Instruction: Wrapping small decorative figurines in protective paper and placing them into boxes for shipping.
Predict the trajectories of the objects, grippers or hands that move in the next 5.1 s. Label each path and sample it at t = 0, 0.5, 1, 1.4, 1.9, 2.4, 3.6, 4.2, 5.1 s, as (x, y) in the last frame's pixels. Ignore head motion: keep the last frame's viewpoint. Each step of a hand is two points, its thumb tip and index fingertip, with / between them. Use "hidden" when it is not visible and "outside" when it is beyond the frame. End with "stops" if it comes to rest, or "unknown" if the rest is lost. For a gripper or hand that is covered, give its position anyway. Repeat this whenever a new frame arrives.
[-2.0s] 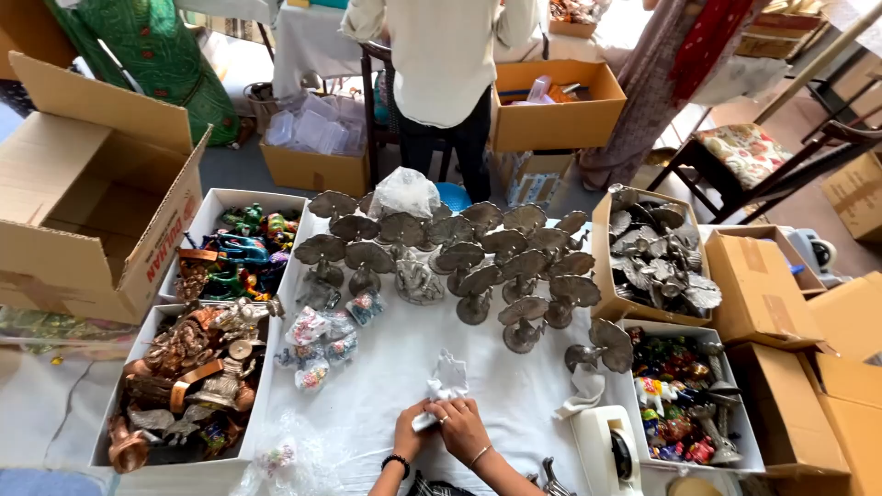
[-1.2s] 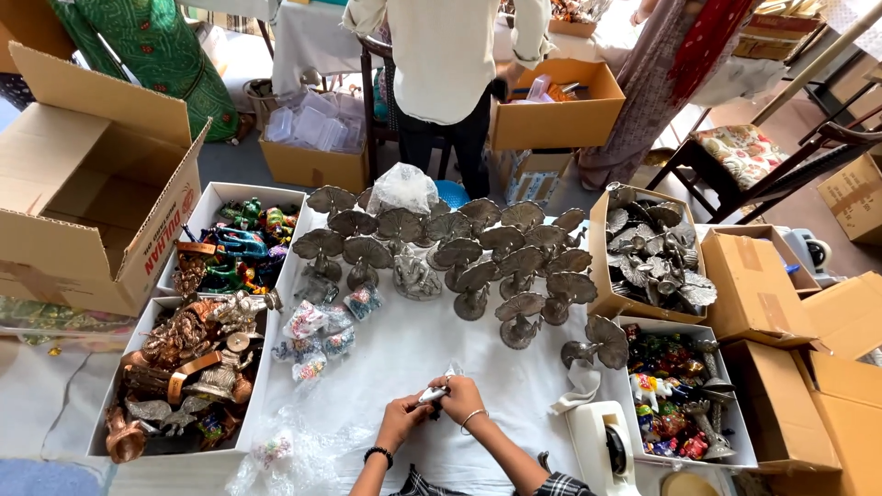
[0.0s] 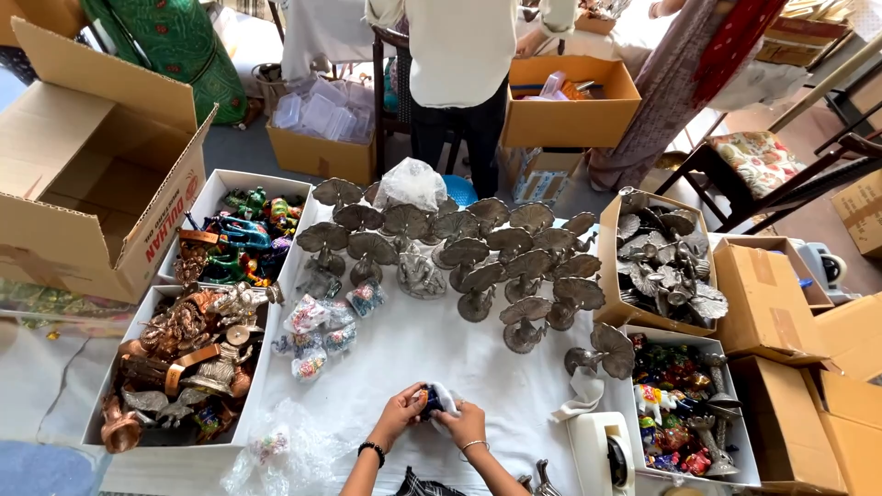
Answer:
small dark blue and orange elephant figurine: (429, 402) (431, 398) (433, 394) (442, 389) hidden hidden (447, 416) stops
small white cloth: (444, 401) (401, 401) (452, 397) (461, 406) (463, 400) (465, 405) (483, 364) (492, 338) (462, 352)
left hand: (427, 395)/(429, 384) (408, 396)/(411, 386) (430, 385)/(426, 383) (445, 396)/(448, 378) (410, 355)/(456, 366) (451, 386)/(451, 382) (434, 367)/(440, 371) (466, 347)/(473, 341) (450, 353)/(432, 324)
right hand: (434, 413)/(443, 407) (427, 417)/(406, 383) (469, 384)/(464, 387) (478, 389)/(468, 390) (499, 393)/(491, 387) (496, 393)/(492, 378) (524, 337)/(519, 329) (527, 307)/(520, 303) (474, 348)/(469, 349)

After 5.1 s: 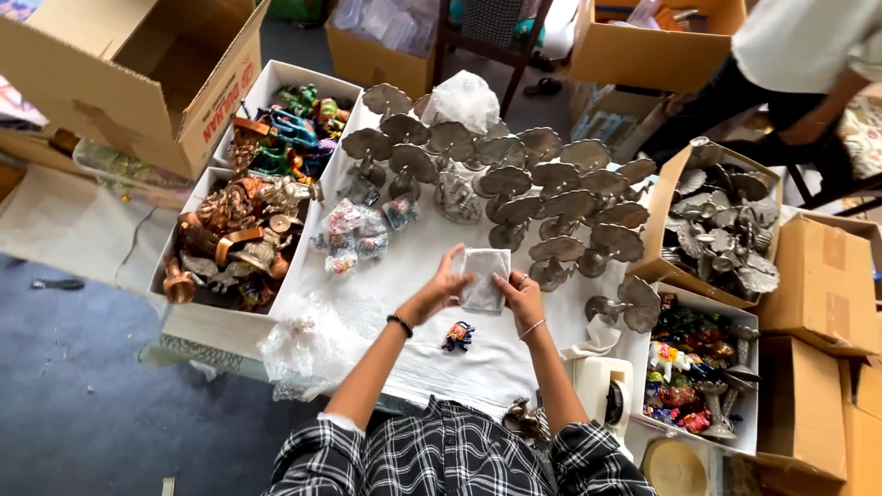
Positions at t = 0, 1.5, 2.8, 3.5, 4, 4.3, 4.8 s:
small dark blue and orange elephant figurine: (459, 336) (448, 333) (464, 329) (481, 344) (482, 338) (483, 335) (475, 322)
small white cloth: (484, 280) (460, 319) (482, 328) (499, 332) (489, 313) (503, 319) (492, 305)
left hand: (471, 278)/(459, 248) (451, 338)/(452, 316) (465, 345)/(461, 319) (481, 359)/(486, 329) (473, 324)/(483, 334) (481, 320)/(491, 330) (474, 314)/(480, 319)
right hand: (497, 279)/(492, 279) (473, 333)/(461, 314) (488, 324)/(484, 311) (501, 335)/(503, 325) (485, 336)/(478, 319) (501, 325)/(498, 318) (486, 316)/(491, 306)

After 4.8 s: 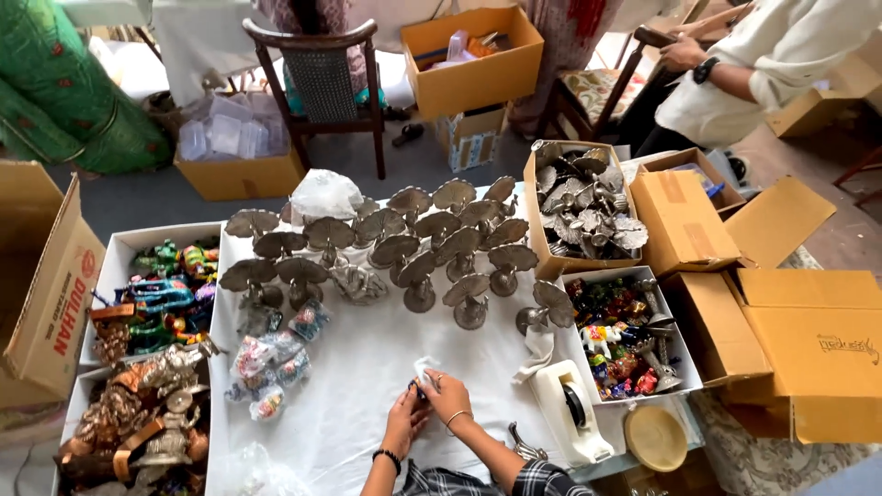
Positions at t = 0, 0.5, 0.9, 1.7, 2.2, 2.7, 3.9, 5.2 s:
small dark blue and orange elephant figurine: (420, 390) hidden hidden (410, 386) hidden hidden hidden (392, 378)
small white cloth: (426, 371) (401, 376) (398, 371) (393, 361) hidden hidden hidden hidden
left hand: (412, 388)/(421, 388) (397, 389)/(411, 391) (410, 383)/(418, 381) (401, 382)/(410, 380) (406, 388)/(416, 385) (375, 361)/(392, 353) (367, 375)/(390, 363) (399, 373)/(397, 373)
right hand: (424, 385)/(425, 372) (398, 389)/(401, 383) (393, 353)/(400, 364) (392, 352)/(397, 361) (399, 386)/(401, 379) (392, 388)/(384, 369) (378, 406)/(371, 378) (394, 377)/(390, 356)

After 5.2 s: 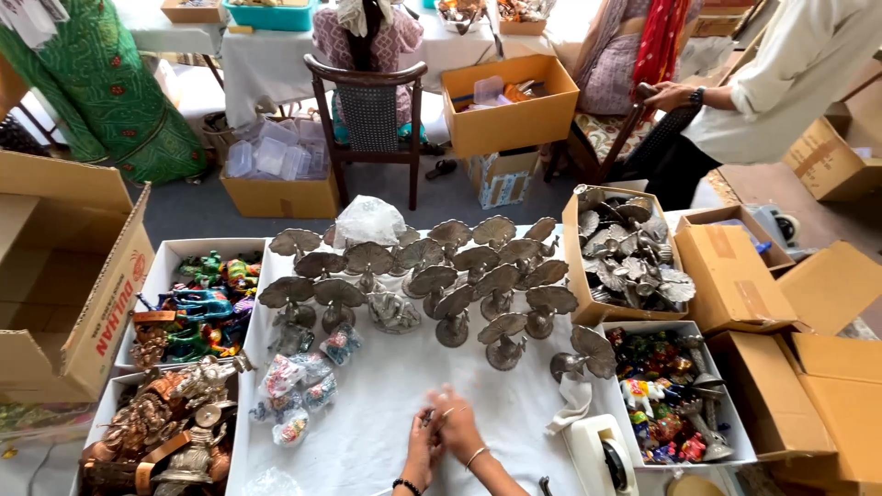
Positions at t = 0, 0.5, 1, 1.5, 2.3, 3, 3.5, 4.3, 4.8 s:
small dark blue and orange elephant figurine: (429, 417) (441, 415) (439, 434) hidden hidden (415, 433) (420, 437) stops
left hand: (437, 413)/(433, 412) (415, 410)/(441, 405) (427, 415)/(438, 413) (397, 419)/(435, 416) (404, 412)/(436, 408) (399, 414)/(429, 403) (400, 415)/(428, 405) (401, 421)/(428, 410) (401, 423)/(428, 411)
right hand: (432, 417)/(430, 394) (442, 423)/(438, 388) (437, 420)/(435, 410) (430, 439)/(411, 411) (433, 438)/(413, 423) (430, 442)/(416, 419) (434, 439)/(424, 422) stops

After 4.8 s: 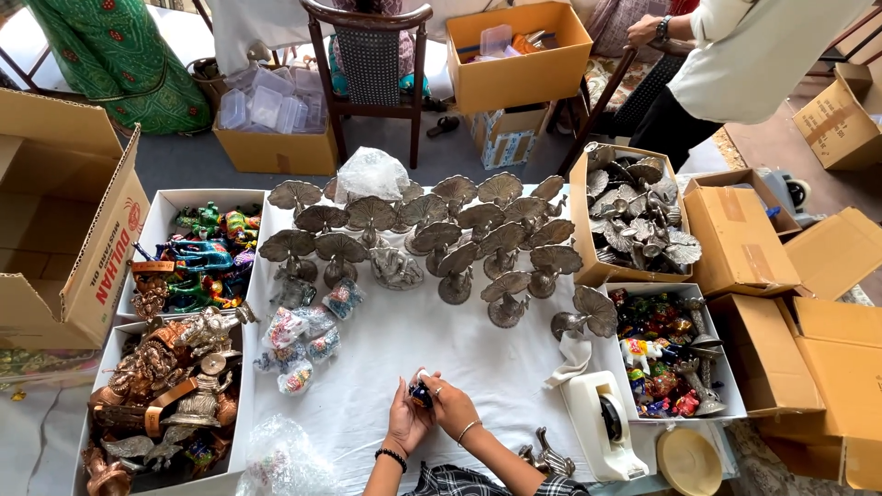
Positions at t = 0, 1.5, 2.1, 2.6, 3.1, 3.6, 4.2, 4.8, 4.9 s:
small dark blue and orange elephant figurine: (420, 393) (425, 386) (424, 386) (425, 386) (426, 388) (426, 388) (426, 377) (430, 366) (430, 370)
small white cloth: (420, 376) (434, 368) stops
left hand: (399, 376)/(425, 365) (413, 381)/(428, 379) (412, 382)/(427, 380) (412, 381)/(429, 378) (413, 381)/(430, 377) (408, 380)/(425, 377) (422, 377)/(426, 370) stops
right hand: (433, 393)/(421, 372) (435, 399)/(433, 361) (433, 400)/(432, 362) (435, 399)/(434, 361) (438, 400)/(435, 362) (442, 375)/(436, 352) (443, 390)/(432, 368) (439, 385)/(431, 366) (444, 382)/(434, 366)

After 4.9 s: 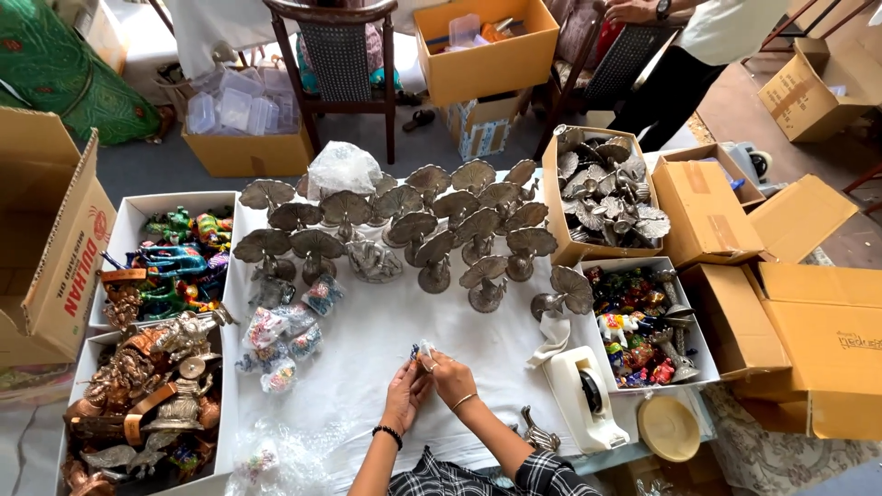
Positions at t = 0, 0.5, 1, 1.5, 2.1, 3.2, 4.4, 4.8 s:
small dark blue and orange elephant figurine: (419, 357) (420, 366) (422, 376) (425, 367) hidden (414, 376) stops
small white cloth: (426, 353) (417, 367) (426, 351) (427, 349) (417, 354) (432, 370) (418, 365) (415, 359)
right hand: (433, 367)/(422, 352) (421, 371)/(413, 360) (424, 388)/(418, 355) (423, 376)/(423, 347) (421, 389)/(416, 367) outside (427, 377)/(420, 365) (428, 370)/(419, 360)

